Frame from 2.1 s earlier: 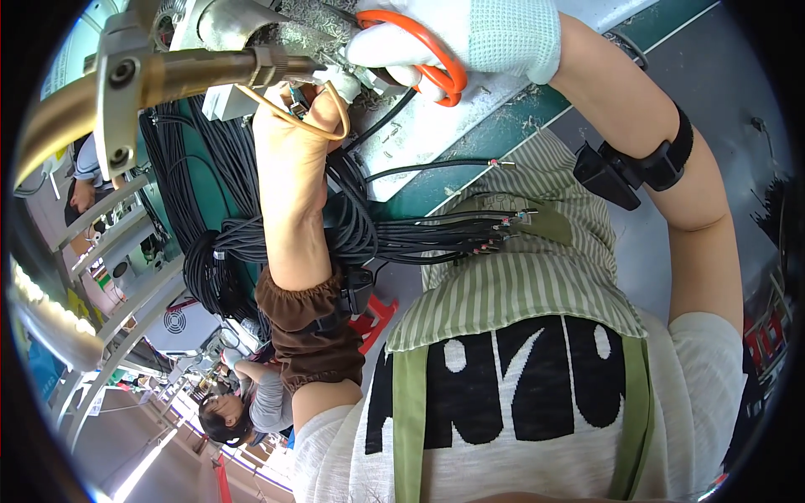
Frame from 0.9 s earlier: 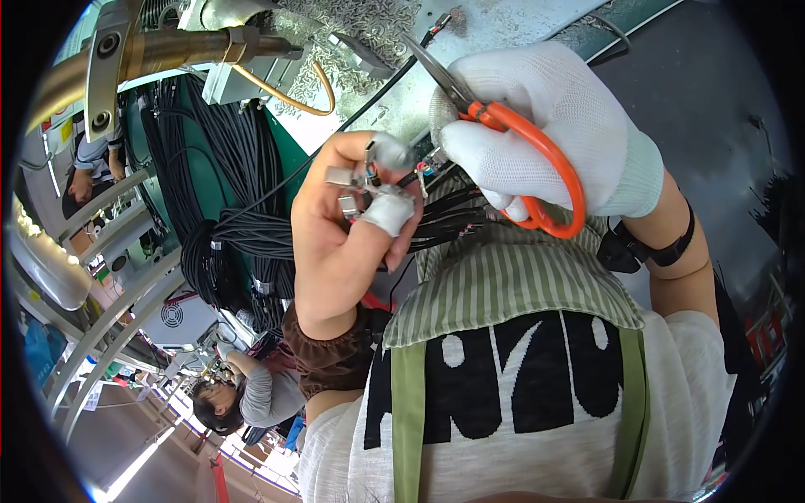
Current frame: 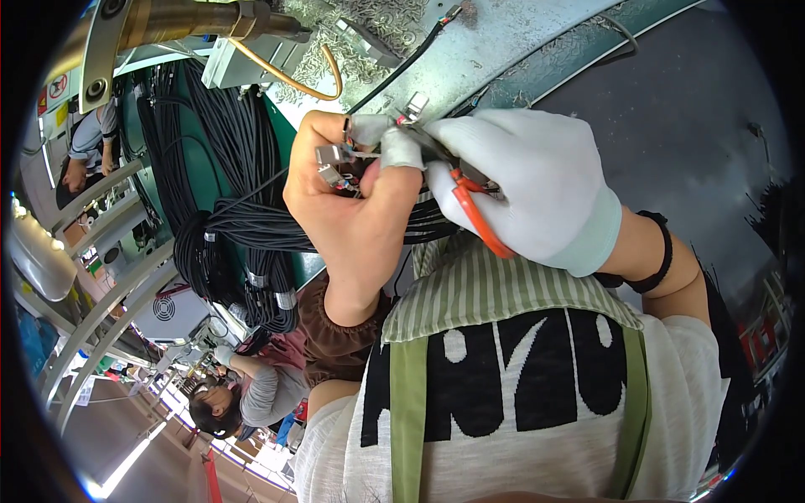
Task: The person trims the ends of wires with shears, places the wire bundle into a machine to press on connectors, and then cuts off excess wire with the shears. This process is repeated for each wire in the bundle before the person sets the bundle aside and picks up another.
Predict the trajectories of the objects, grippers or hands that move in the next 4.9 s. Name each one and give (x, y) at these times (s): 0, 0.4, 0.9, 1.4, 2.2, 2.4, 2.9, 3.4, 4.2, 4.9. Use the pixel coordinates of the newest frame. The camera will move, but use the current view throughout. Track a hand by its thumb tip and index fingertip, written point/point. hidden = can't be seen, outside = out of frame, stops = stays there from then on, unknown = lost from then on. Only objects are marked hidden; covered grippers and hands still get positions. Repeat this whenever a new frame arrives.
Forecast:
orange-handled shears: (465, 189) (504, 111) (420, 21) (414, 18) (406, 13) (405, 14) (411, 8) (409, 16) (473, 135) (479, 203)
black cable bundle with connectors: (279, 226) (367, 225) (341, 214) (349, 212) (345, 209) (347, 211) (354, 208) (352, 207) (281, 221) (279, 218)
left hand: (398, 143)/(373, 140) (355, 115)/(343, 112) (330, 48)/(317, 61) (340, 54)/(329, 66) (328, 54)/(318, 76) (326, 56)/(318, 77) (337, 49)/(329, 72) (319, 53)/(330, 71) (393, 180)/(383, 162) (400, 153)/(368, 140)
right hand: (452, 172)/(455, 148) (451, 117)/(473, 105) (354, 30)/(395, 46) (350, 30)/(385, 47) (344, 26)/(371, 44) (343, 28)/(373, 46) (353, 22)/(390, 40) (355, 30)/(390, 36) (427, 147)/(444, 139) (449, 200)/(447, 182)

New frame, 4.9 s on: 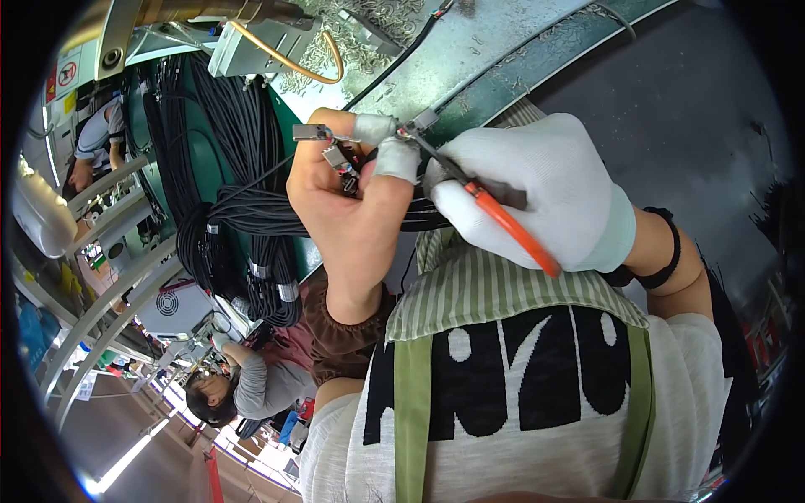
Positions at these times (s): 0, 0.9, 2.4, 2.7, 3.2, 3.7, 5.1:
orange-handled shears: (484, 197) (410, 23) (407, 6) (407, 5) (412, 2) (527, 56) (471, 177)
black cable bundle with connectors: (279, 211) (354, 202) (349, 198) (349, 196) (352, 196) (369, 210) (263, 210)
left hand: (403, 146)/(371, 133) (324, 51)/(322, 63) (328, 46)/(331, 54) (325, 46)/(331, 55) (330, 48)/(332, 61) (292, 133)/(319, 122) (385, 127)/(359, 108)
right hand: (453, 194)/(451, 175) (366, 7)/outside (350, 21)/(388, 38) (350, 20)/(385, 38) (356, 15)/(394, 36) (485, 49)/(531, 50) (439, 164)/(439, 149)

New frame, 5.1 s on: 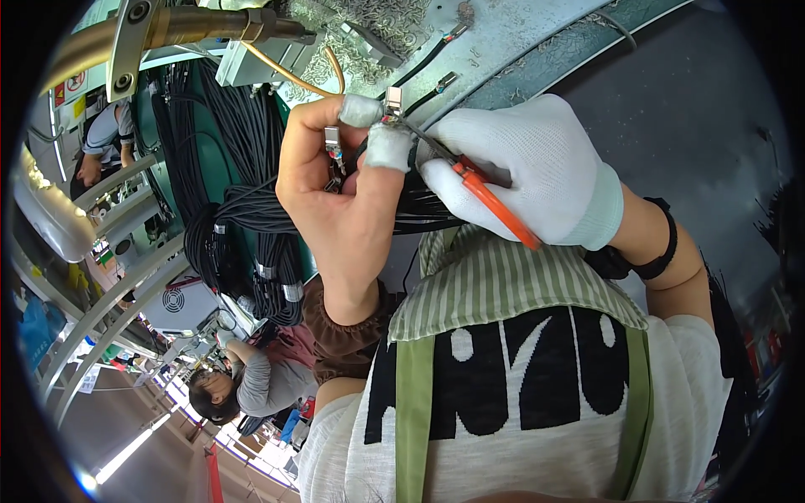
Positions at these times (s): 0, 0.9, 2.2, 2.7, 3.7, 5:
orange-handled shears: (475, 182) (502, 145) (423, 20) (416, 23) (470, 124) (495, 142)
black cable bundle with connectors: (270, 211) (390, 214) (351, 208) (354, 208) (279, 215) (380, 206)
left hand: (391, 131)/(366, 112) (391, 124)/(382, 108) (350, 64)/(349, 82) (344, 62)/(351, 78) (402, 172)/(376, 142) (375, 136)/(374, 121)
right hand: (444, 169)/(444, 154) (461, 144)/(472, 132) (361, 30)/(407, 54) (362, 42)/(407, 58) (427, 142)/(441, 122) (450, 138)/(470, 146)

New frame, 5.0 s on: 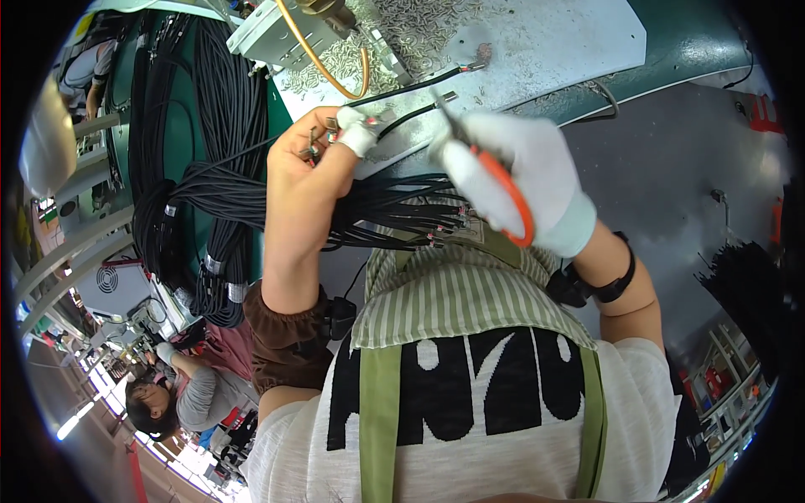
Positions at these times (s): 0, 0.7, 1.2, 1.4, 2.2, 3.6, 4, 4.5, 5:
orange-handled shears: (487, 163) (432, 43) (436, 44) (437, 43) (512, 224) (493, 174) (507, 158) (459, 201) (461, 193)
black cable bundle with connectors: (352, 207) (317, 202) (322, 205) (322, 209) (253, 201) (266, 200) (280, 201) (267, 197) (264, 195)
left hand: (363, 135)/(364, 120) (356, 57)/(341, 88) (353, 65)/(326, 116) (347, 64)/(335, 104) (386, 204)/(408, 178) (413, 205)/(424, 142) (417, 192)/(422, 156) (408, 166)/(393, 150) (399, 162)/(382, 139)
right hand: (447, 151)/(459, 163) (372, 42)/(415, 69) (381, 41)/(421, 78) (389, 48)/(418, 77) (494, 254)/(500, 255) (457, 167)/(461, 143) (459, 181)/(456, 162) (455, 184)/(454, 161) (434, 192)/(432, 166)

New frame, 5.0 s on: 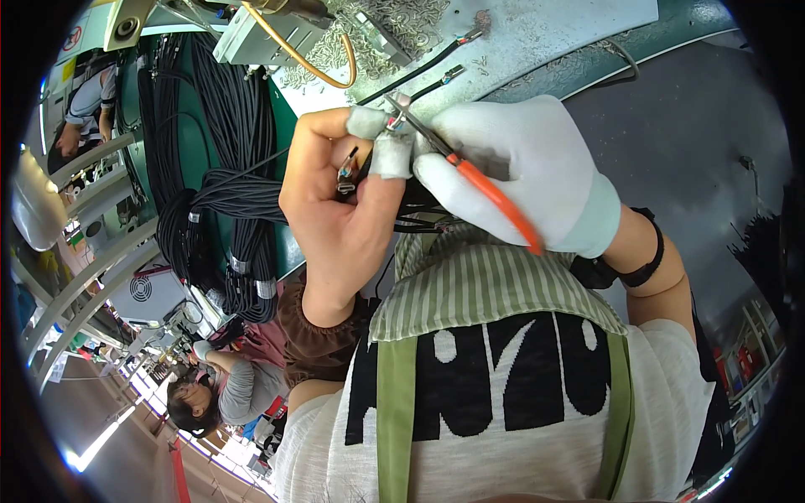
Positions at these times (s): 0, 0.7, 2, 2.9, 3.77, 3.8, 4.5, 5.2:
orange-handled shears: (468, 172) (514, 73) (439, 17) (506, 124) (481, 199) (480, 196) (541, 69) (442, 31)
black cable bundle with connectors: (264, 197) (350, 203) (329, 190) (287, 195) (259, 190) (260, 191) (360, 193) (338, 193)
left hand: (398, 146)/(376, 125) (335, 102)/(335, 111) (345, 50)/(339, 71) (403, 178)/(393, 142) (400, 135)/(372, 116) (402, 134)/(374, 116) (343, 100)/(353, 93) (342, 54)/(332, 64)
right hand: (439, 174)/(434, 147) (465, 82)/(474, 60) (371, 18)/(424, 50) (448, 143)/(451, 148) (453, 187)/(454, 166) (453, 184)/(455, 165) (471, 51)/(503, 61) (375, 34)/(428, 52)

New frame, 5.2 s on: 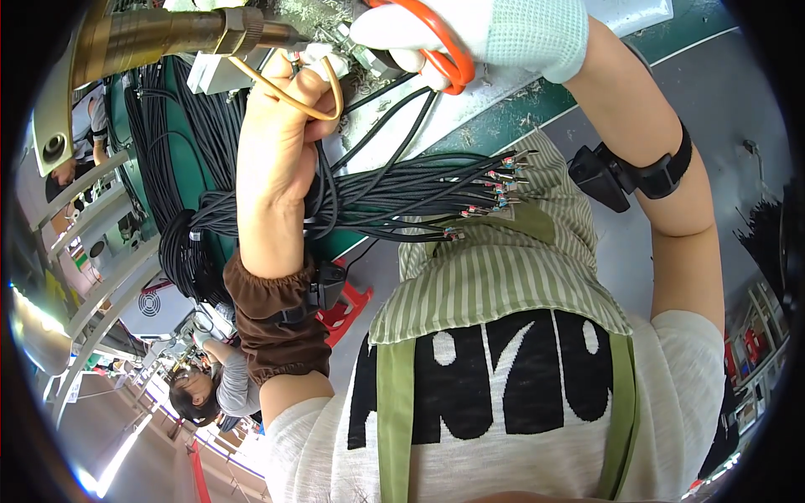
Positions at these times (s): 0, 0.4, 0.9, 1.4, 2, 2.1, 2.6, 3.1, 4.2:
orange-handled shears: (425, 28) (438, 27) (419, 21) (425, 21) (508, 122) (517, 114) (473, 181) (485, 168) (453, 36)
black cable bundle with connectors: (333, 201) (328, 199) (327, 197) (333, 199) (281, 209) (272, 209) (258, 206) (257, 204) (340, 194)
left hand: (324, 60)/(316, 70) (330, 55)/(320, 63) (328, 62)/(318, 65) (330, 53)/(332, 65) (445, 211)/(452, 195) (423, 166)/(409, 141) (403, 154)/(380, 140) (389, 150)/(362, 110) (317, 61)/(332, 74)
right hand: (353, 38)/(413, 51) (355, 33)/(405, 55) (357, 21)/(397, 55) (361, 42)/(409, 53) (447, 148)/(462, 126) (454, 145)/(470, 147) (469, 146)/(469, 133) (439, 184)/(448, 186) (392, 30)/(435, 48)

